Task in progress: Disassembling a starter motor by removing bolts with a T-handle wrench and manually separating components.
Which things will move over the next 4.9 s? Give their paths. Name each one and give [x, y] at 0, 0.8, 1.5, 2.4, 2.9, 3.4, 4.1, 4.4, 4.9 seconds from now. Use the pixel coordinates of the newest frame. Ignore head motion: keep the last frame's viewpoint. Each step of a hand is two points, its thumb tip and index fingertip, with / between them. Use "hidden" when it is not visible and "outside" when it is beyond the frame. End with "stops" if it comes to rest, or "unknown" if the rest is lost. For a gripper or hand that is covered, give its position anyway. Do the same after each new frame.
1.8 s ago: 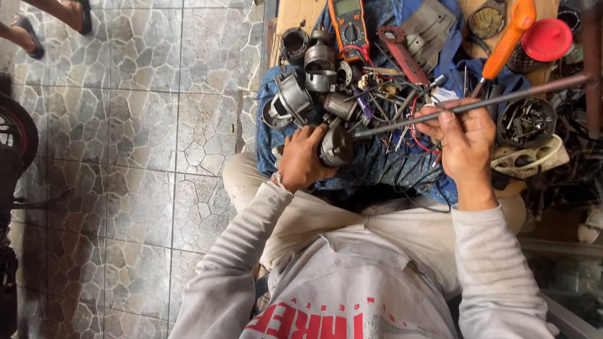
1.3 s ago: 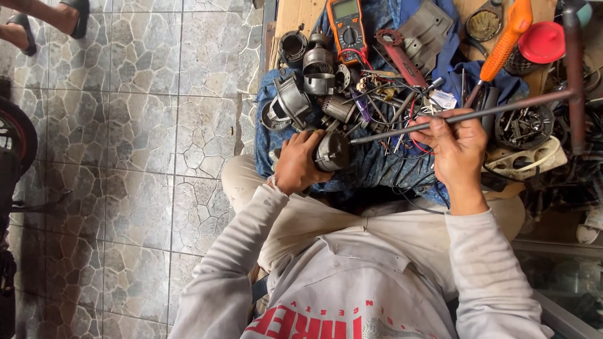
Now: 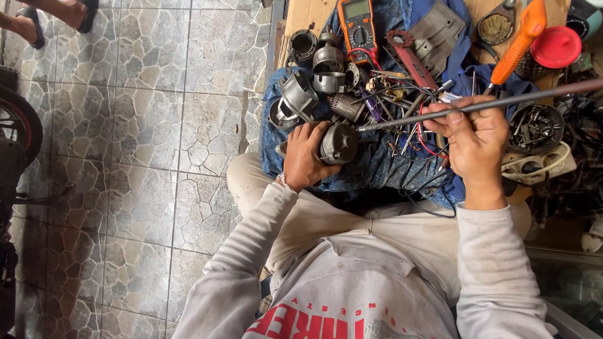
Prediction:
T-handle socket wrench: [490, 105] [496, 113] [490, 119] [483, 126] [494, 123] [484, 127] [465, 123] [461, 120] [461, 118]
left hand: [337, 168]/[329, 121] [337, 169]/[328, 124] [336, 169]/[329, 123] [336, 172]/[331, 126] [339, 180]/[341, 131] [328, 164]/[328, 118] [333, 165]/[327, 119] stops
right hand: [452, 113]/[459, 103] [476, 118]/[484, 87] [520, 121]/[532, 99] [502, 112]/[510, 112] [554, 105]/[545, 106] [514, 122]/[514, 115] [511, 112]/[507, 107] [511, 106]/[507, 101] [508, 105]/[504, 102]

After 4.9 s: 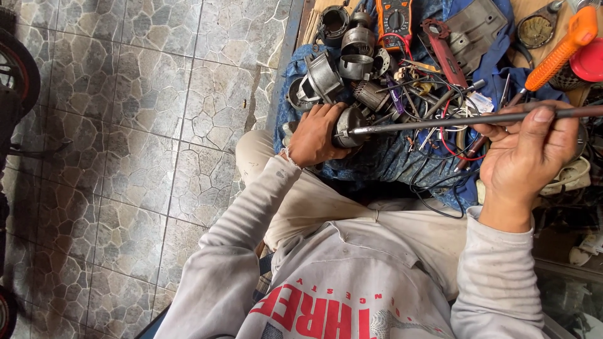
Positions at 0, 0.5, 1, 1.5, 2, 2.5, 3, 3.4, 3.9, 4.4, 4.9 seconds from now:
right hand: [544, 111]/[539, 107] [510, 112]/[516, 92] [474, 121]/[489, 95] [459, 120]/[473, 102] [450, 121]/[463, 104] [444, 117]/[457, 102] [446, 116]/[450, 103] [444, 115]/[447, 114] [441, 115]/[443, 117] [438, 120]/[442, 118] [436, 118]/[442, 118]

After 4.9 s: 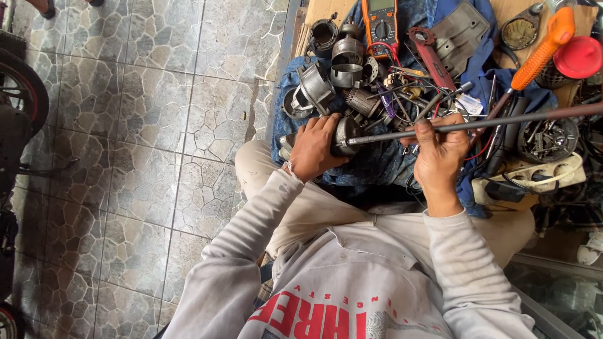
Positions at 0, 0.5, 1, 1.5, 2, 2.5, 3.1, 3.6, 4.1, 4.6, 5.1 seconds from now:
left hand: [346, 163]/[338, 115] [344, 163]/[337, 116] [346, 165]/[339, 117] [345, 164]/[339, 117] [345, 165]/[339, 118] [346, 167]/[340, 120] [346, 171]/[345, 125] stops
right hand: [424, 123]/[430, 123] [421, 125]/[425, 124] [424, 125]/[427, 127] [423, 124]/[426, 125] [416, 127]/[421, 131] [418, 126]/[421, 126] [420, 131]/[426, 126] [420, 134]/[427, 121] [421, 136]/[425, 124] [421, 134]/[423, 124] [449, 129]/[449, 125]

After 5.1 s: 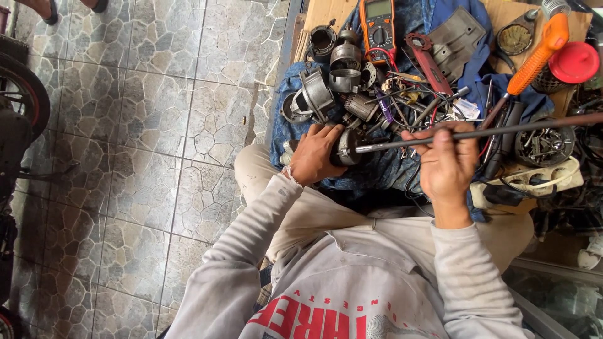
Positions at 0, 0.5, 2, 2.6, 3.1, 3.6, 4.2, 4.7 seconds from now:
T-handle socket wrench: [485, 133] [424, 102] [418, 110] [418, 110] [418, 110] [418, 110] [418, 110] [415, 116]
starter motor with round end cap: [335, 148] [319, 138] [305, 144] [303, 143] [302, 144] [307, 144] [307, 144] [324, 147]
yellow and black pliers: hidden [354, 156] [463, 76] [461, 64] stops
silver cylindrical solenoid: hidden hidden [332, 133] [330, 133] [369, 125] [402, 80] [408, 79] [408, 79]
starter pinion drive gear: hidden [351, 133] [351, 133] [351, 133] [351, 133] [351, 133] [354, 121] [374, 102]
left hand: [344, 171]/[343, 126] [335, 160]/[314, 113] [323, 162]/[299, 117] [326, 163]/[297, 118] [325, 163]/[296, 119] [325, 162]/[298, 117] [328, 164]/[301, 119] [341, 170]/[321, 123]
right hand: [447, 129]/[447, 125] [419, 129]/[412, 123] [462, 81]/[475, 83] [331, 149]/[338, 123] [369, 140]/[381, 121] [386, 100]/[412, 71] [348, 133]/[361, 115] [418, 121]/[430, 113]

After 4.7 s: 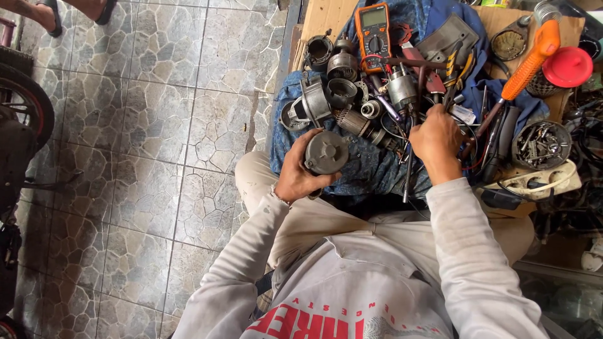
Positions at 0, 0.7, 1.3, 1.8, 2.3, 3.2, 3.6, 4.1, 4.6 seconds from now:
T-handle socket wrench: [414, 122] [433, 119] [436, 106] [451, 104] [494, 112] [492, 118] [490, 119] [488, 121] [487, 124]
starter motor with round end cap: [324, 154] [359, 153] [350, 151] [352, 160] [352, 159] [340, 151] stops
left hand: [342, 177]/[321, 130] [371, 172]/[361, 129] [356, 159]/[353, 128] [357, 180]/[359, 132] [352, 188]/[352, 138] [356, 169]/[332, 130] [354, 172]/[341, 130] [353, 173]/[343, 133] [361, 179]/[344, 125]
right hand: [417, 127]/[428, 119] [428, 120]/[433, 111] [433, 108]/[433, 98] [447, 111]/[449, 96] [479, 125]/[492, 110] [490, 115]/[510, 110] [484, 117]/[506, 109] [482, 118]/[503, 112] [475, 122]/[505, 102]

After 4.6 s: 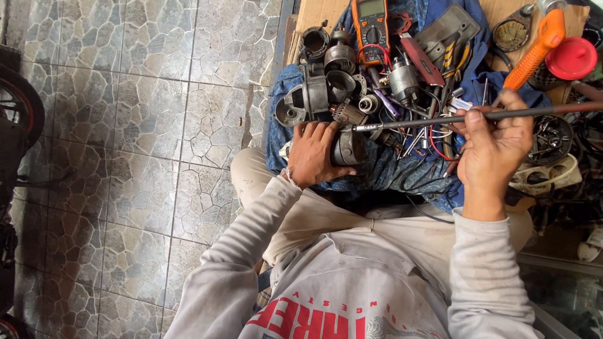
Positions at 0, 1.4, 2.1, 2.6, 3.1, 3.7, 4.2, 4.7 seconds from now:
T-handle socket wrench: [485, 116] [483, 134] [478, 143] [470, 144] [475, 132] [472, 141] [472, 167] [479, 159]
starter motor with round end cap: [336, 149] [333, 154] [328, 153] [323, 150] [325, 148] [325, 151] stops
left hand: [357, 175]/[339, 119] [349, 175]/[340, 128] [337, 175]/[330, 126] [328, 170]/[326, 125] [330, 169]/[328, 123] [331, 169]/[329, 126] [332, 169]/[329, 126] [329, 174]/[329, 128]
right hand: [473, 114]/[504, 93] [600, 136]/[578, 116] [568, 164]/[601, 122] [586, 146]/[564, 113] [578, 138]/[559, 123] [531, 139]/[541, 135] [429, 176]/[418, 175] [492, 127]/[445, 158]

